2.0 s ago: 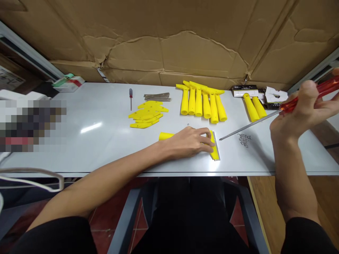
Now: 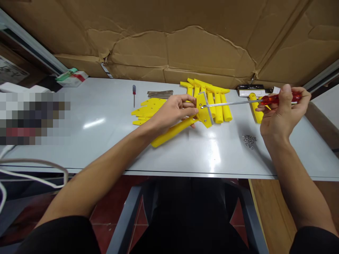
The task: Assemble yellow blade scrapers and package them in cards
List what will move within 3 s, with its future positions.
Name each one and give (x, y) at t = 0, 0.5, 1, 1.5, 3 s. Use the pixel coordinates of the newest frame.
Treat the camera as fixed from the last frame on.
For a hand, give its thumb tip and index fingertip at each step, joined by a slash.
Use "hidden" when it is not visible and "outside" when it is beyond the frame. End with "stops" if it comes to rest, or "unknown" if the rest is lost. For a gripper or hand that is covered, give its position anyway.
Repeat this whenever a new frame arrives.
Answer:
yellow scraper with blade: (188, 123) (191, 127) (191, 127) (191, 126) (193, 133)
large red-handled screwdriver: (261, 101) (261, 101) (259, 101) (260, 101) (272, 91)
left hand: (203, 113)/(199, 107) (206, 117)/(201, 109) (209, 117)/(201, 109) (208, 113)/(198, 111) (216, 126)/(205, 123)
right hand: (292, 83)/(292, 92) (290, 83)/(292, 92) (286, 84)/(289, 92) (289, 84)/(292, 92) (302, 85)/(304, 94)

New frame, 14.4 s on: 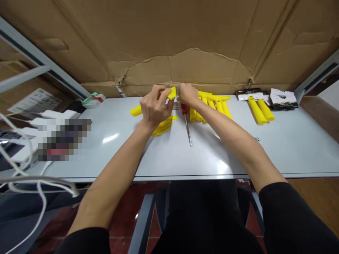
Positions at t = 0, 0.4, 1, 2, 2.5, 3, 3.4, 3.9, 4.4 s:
yellow scraper with blade: (159, 101) (163, 103) (163, 99) (179, 100) (179, 108) (185, 116) (182, 113) (177, 109) (177, 110)
black and white packaging card: hidden hidden hidden hidden (227, 100) (218, 116) (210, 133) (202, 136) (200, 135)
left hand: (173, 97)/(170, 89) (178, 102)/(177, 94) (180, 95)/(177, 80) (187, 95)/(173, 70) (182, 93)/(185, 84) (193, 103)/(197, 90) (188, 99)/(185, 82) (180, 95)/(169, 78) (179, 95)/(171, 81)
right hand: (178, 94)/(181, 89) (302, 83)/(296, 98) (338, 162)/(327, 144) unknown

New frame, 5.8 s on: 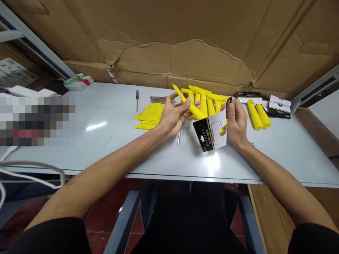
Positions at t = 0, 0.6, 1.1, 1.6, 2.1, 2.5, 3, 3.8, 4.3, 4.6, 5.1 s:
yellow scraper with blade: (195, 111) (197, 111) (186, 100) (203, 93) (208, 105) (213, 112) (214, 117) (218, 120) (218, 120) (219, 120) (215, 113)
black and white packaging card: (212, 131) (209, 126) (200, 113) (230, 92) (220, 112) (209, 111) (205, 116) (210, 118) (211, 118) (211, 119) (208, 111)
left hand: (192, 98)/(180, 92) (193, 99)/(182, 94) (183, 88)/(168, 85) (188, 88)/(182, 84) (194, 97)/(186, 97) (208, 111)/(201, 108) (208, 109)/(196, 115) (206, 111)/(201, 95) (207, 113)/(202, 99) (208, 114)/(203, 102) (203, 103)/(195, 99)
right hand: (229, 106)/(225, 114) (227, 110)/(227, 114) (214, 121)/(213, 116) (232, 100)/(229, 97) (222, 118)/(220, 106) (212, 120)/(215, 112) (208, 134)/(214, 90) (222, 107)/(228, 89) (223, 110)/(229, 86) (226, 109)/(227, 87) (213, 118)/(207, 106)

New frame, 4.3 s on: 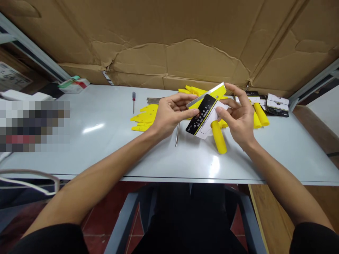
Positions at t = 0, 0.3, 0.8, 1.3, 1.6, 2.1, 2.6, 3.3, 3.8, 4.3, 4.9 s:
yellow scraper with blade: (213, 120) (215, 120) (210, 112) (217, 118) (209, 115) (219, 110) (242, 111) (241, 106) stops
black and white packaging card: (207, 118) (207, 119) (203, 111) (207, 105) (200, 100) (209, 93) (241, 97) stops
yellow scraper handle without blade: (215, 109) (215, 109) (215, 109) (215, 109) (215, 109) (215, 109) (215, 109) (215, 109) (215, 109) (218, 99) (199, 81)
left hand: (203, 113)/(198, 99) (204, 114)/(198, 102) (198, 102)/(191, 99) (201, 104)/(198, 113) (195, 104)/(190, 89) (192, 100)/(191, 92) (191, 109)/(193, 103) (191, 119)/(199, 115) (193, 117)/(198, 111) (190, 118)/(196, 112) (193, 104)/(197, 92)
right hand: (218, 109)/(225, 85) (221, 108)/(223, 86) (209, 118)/(203, 106) (210, 115)/(208, 111) (204, 120)/(215, 90) (220, 114)/(215, 94) (231, 100)/(238, 104) (211, 127)/(207, 110) (211, 125)/(205, 111) (225, 114)/(217, 108) (217, 119)/(211, 107)

